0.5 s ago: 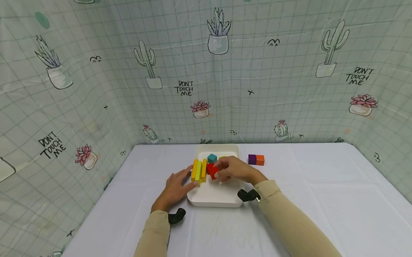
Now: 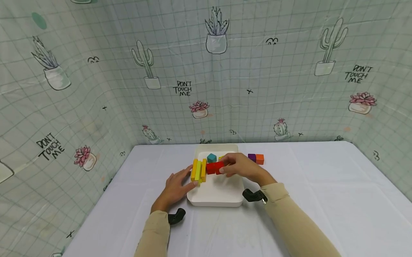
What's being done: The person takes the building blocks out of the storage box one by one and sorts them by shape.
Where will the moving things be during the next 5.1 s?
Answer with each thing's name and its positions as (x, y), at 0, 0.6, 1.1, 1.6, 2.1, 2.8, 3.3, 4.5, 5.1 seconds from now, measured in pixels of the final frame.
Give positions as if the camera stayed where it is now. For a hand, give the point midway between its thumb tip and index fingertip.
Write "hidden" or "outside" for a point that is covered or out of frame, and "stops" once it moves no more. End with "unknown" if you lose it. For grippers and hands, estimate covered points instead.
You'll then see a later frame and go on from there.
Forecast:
red cube block: (220, 168) (228, 166) (238, 164) (246, 162) (254, 158) (267, 156) (270, 154) (268, 158) (268, 158)
right hand: (220, 167) (230, 165) (239, 162) (248, 161) (256, 157) (267, 155) (271, 152) (270, 156) (271, 156)

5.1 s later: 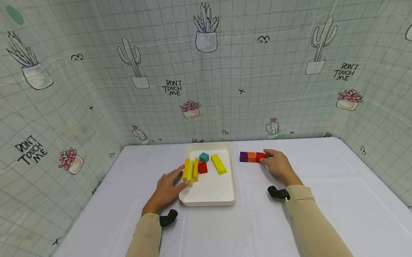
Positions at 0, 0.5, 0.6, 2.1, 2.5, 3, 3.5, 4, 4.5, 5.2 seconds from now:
right hand: (263, 154) (263, 155) (264, 155) (263, 155) (261, 149) (245, 147) (233, 149) (221, 152) (215, 155) (209, 158)

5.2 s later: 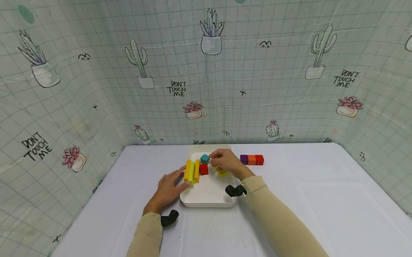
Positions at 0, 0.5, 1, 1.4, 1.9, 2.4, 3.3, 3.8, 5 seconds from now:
red cube block: (203, 169) (203, 169) (203, 169) (204, 168) (204, 169) (205, 167) (209, 163) (210, 162) (216, 155)
right hand: (211, 159) (208, 163) (208, 164) (208, 165) (208, 166) (209, 165) (213, 160) (214, 158) (219, 151)

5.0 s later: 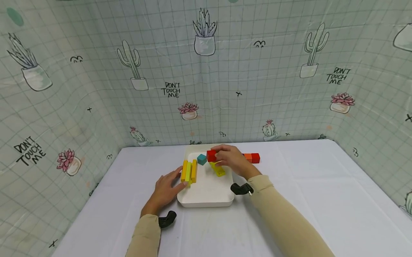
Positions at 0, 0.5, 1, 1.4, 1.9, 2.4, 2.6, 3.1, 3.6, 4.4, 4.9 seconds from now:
red cube block: (212, 156) (220, 155) (227, 154) (232, 153) (242, 151) (250, 150) (253, 149) (259, 150) (264, 151) (265, 155) (265, 157)
right hand: (215, 152) (224, 151) (232, 150) (236, 148) (245, 146) (252, 145) (255, 144) (261, 144) (266, 145) (267, 150) (266, 152)

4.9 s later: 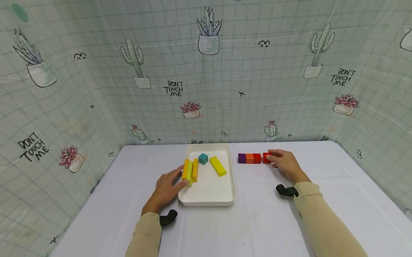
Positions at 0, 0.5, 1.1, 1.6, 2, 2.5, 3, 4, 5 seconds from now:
right hand: (268, 153) (266, 154) (267, 155) (269, 152) (270, 145) (252, 148) (240, 150) (220, 151) (209, 151)

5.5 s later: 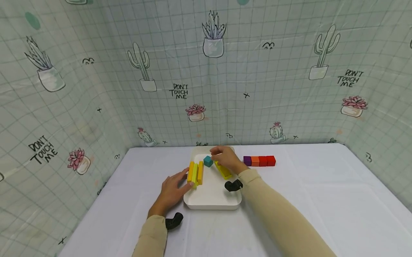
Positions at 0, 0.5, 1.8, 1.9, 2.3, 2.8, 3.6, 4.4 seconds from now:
teal cube block: (208, 161) (208, 161) (208, 161) (208, 161) (208, 158) (212, 154) (220, 152) (230, 150)
right hand: (212, 154) (210, 156) (210, 158) (210, 158) (211, 155) (215, 150) (224, 148) (234, 146)

